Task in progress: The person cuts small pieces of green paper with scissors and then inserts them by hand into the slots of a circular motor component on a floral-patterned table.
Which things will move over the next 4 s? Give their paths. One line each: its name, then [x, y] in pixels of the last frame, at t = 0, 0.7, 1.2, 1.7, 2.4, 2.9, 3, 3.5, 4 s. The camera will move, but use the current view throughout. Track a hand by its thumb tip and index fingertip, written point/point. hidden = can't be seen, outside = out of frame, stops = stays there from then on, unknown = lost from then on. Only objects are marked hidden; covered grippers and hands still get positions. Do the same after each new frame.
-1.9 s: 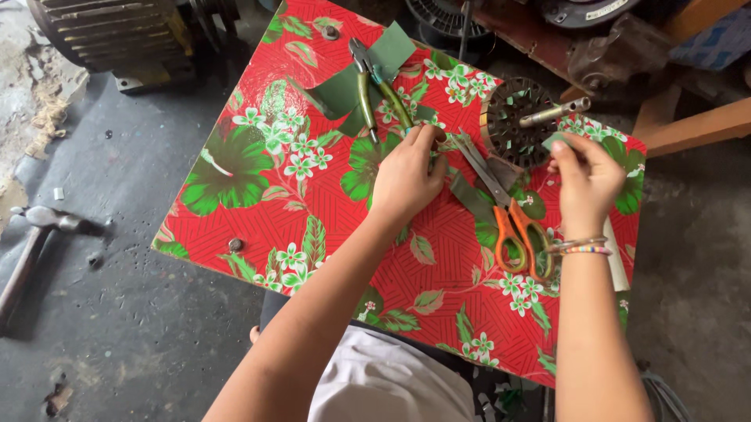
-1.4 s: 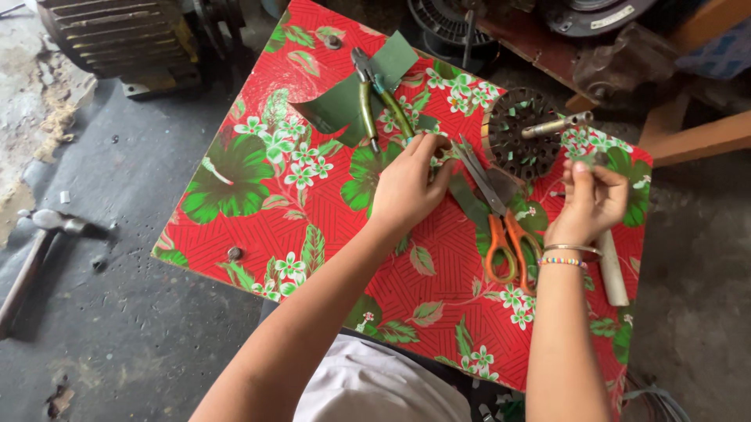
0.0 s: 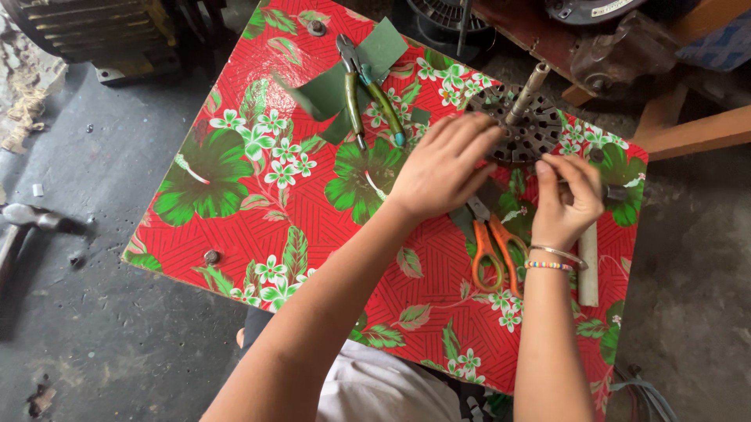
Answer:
left hand: [492, 169]/[498, 126] [489, 181]/[506, 159] [483, 183]/[492, 168] [480, 186]/[490, 172] [476, 188]/[485, 174] [482, 200]/[491, 181] [485, 203]/[494, 184] [481, 199]/[496, 189] [482, 183]/[514, 157]
right hand: [546, 161]/[554, 153] [509, 176]/[508, 170] [505, 177]/[504, 170] [510, 176]/[500, 170] [480, 199]/[494, 168] [483, 200]/[494, 172] [485, 201]/[498, 172] [492, 199]/[499, 172] [499, 188]/[508, 168]

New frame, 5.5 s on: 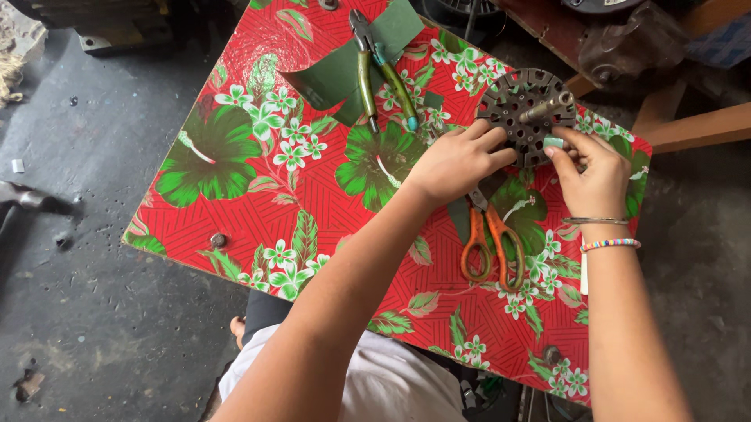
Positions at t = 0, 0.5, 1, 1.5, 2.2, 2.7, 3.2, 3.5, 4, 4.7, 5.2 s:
small green paper piece: [553, 143] [550, 145] [544, 151] [550, 139] [546, 145] [539, 144] [534, 145] stops
right hand: [551, 149]/[556, 128] [547, 151]/[552, 137] [539, 154]/[541, 140] [551, 148]/[557, 130] [544, 154]/[551, 136] [542, 149]/[547, 140] [539, 149]/[539, 143] [537, 153]/[538, 143] [537, 152]/[538, 142] [543, 151]/[541, 143] [536, 154]/[539, 138]

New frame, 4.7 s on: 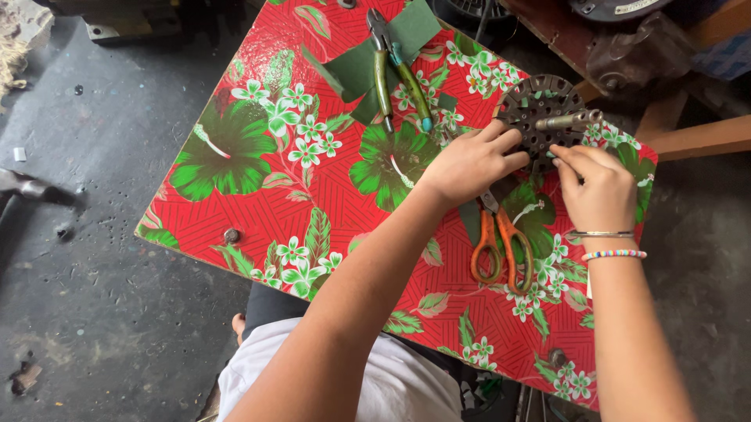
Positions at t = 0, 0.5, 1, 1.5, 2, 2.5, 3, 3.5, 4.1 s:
right hand: [559, 158]/[557, 150] [551, 161]/[555, 145] [560, 161]/[555, 149] [557, 165]/[550, 150] [558, 169]/[555, 155] [556, 173]/[591, 139] [556, 166]/[612, 136] [548, 159]/[612, 136] [557, 158]/[605, 137]

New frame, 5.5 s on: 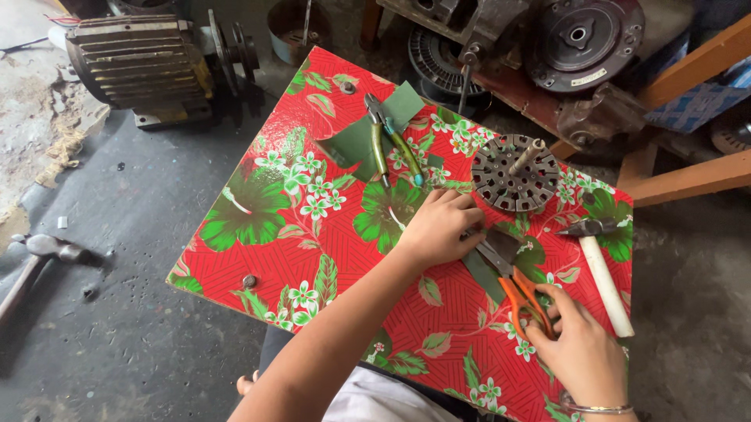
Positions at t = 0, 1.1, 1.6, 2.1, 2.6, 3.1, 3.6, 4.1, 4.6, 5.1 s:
orange-handled scissors: [506, 271] [511, 271] [510, 269] [511, 271] [497, 262] [491, 265] [492, 272] [491, 275] [503, 285] [503, 285]
green paper strip: [482, 273] [483, 283] [478, 263] [473, 219] [475, 231] [469, 235] [467, 240] [455, 238] [455, 227] [448, 225]
left hand: [481, 239]/[479, 222] [472, 292]/[467, 268] [465, 267]/[477, 255] [462, 223]/[466, 223] [470, 235]/[463, 236] [470, 233]/[467, 237] [469, 235]/[468, 239] [461, 225]/[461, 228] [473, 271]/[475, 250] [463, 280]/[472, 269]
right hand: [530, 325]/[543, 289] [528, 319]/[550, 277] [527, 318]/[547, 267] [519, 331]/[531, 281] [506, 320]/[513, 270] [503, 320]/[508, 272] [507, 325]/[507, 283] [504, 329]/[503, 287] [524, 268]/[517, 243] [453, 201]/[444, 184]

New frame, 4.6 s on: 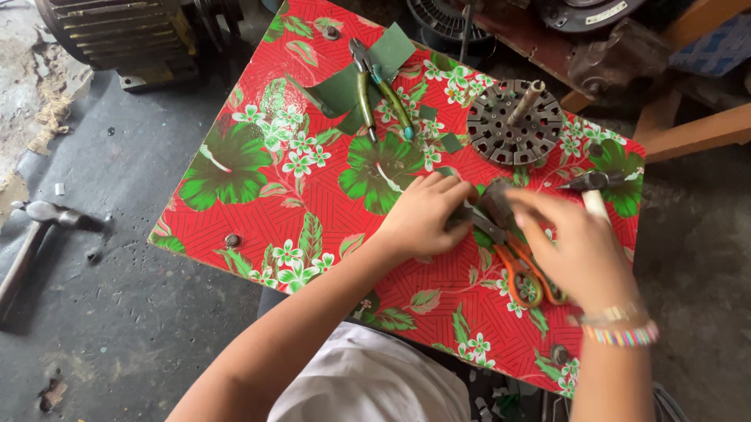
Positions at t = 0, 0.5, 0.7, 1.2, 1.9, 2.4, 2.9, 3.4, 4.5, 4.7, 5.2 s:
green paper strip: [448, 176] [442, 175] [443, 177] [453, 221] stops
small green paper piece: [451, 143] [451, 138] [450, 153] [468, 180] [492, 156] [498, 170] [409, 372] [418, 366] [479, 176] [478, 171] [470, 172]
left hand: [467, 223]/[470, 201] [457, 232]/[466, 222] [452, 233]/[469, 221] [464, 202]/[463, 180] [481, 157]/[484, 148] [495, 172]/[496, 168] [476, 186]/[474, 180] [478, 192]/[473, 186] [465, 190]/[477, 161] [466, 176]/[473, 158] [459, 176]/[464, 175]
right hand: [519, 217]/[512, 192] [450, 151]/[440, 133] [450, 167]/[449, 156] [475, 184]/[475, 174] [509, 165]/[501, 151] [510, 172]/[504, 163] [502, 192]/[495, 185] [424, 386]/[388, 371] [485, 175]/[488, 159] [484, 181]/[490, 161] [479, 186]/[475, 167]

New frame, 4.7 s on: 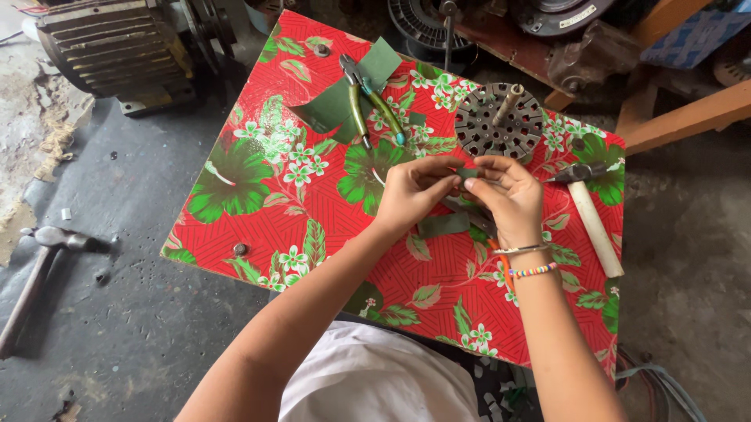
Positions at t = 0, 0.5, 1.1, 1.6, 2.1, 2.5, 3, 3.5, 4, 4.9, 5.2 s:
small green paper piece: [468, 173] [460, 175] [461, 182] [465, 183] [470, 180] [466, 185] [532, 124] [531, 136] [525, 131] hidden hidden
left hand: [456, 179]/[461, 162] [450, 179]/[454, 178] [451, 181]/[453, 177] [451, 187]/[457, 182] [452, 197]/[458, 190] [457, 190]/[456, 181] [452, 180]/[450, 169] [450, 180]/[449, 164] [447, 178]/[446, 163] stops
right hand: [474, 182]/[478, 163] [470, 187]/[465, 170] [468, 190]/[466, 175] [474, 188]/[467, 178] [481, 189]/[472, 181] [478, 193]/[474, 179] [536, 124]/[544, 113] [525, 145]/[533, 133] [529, 131]/[527, 121] [528, 136]/[530, 131] [527, 139]/[531, 131]

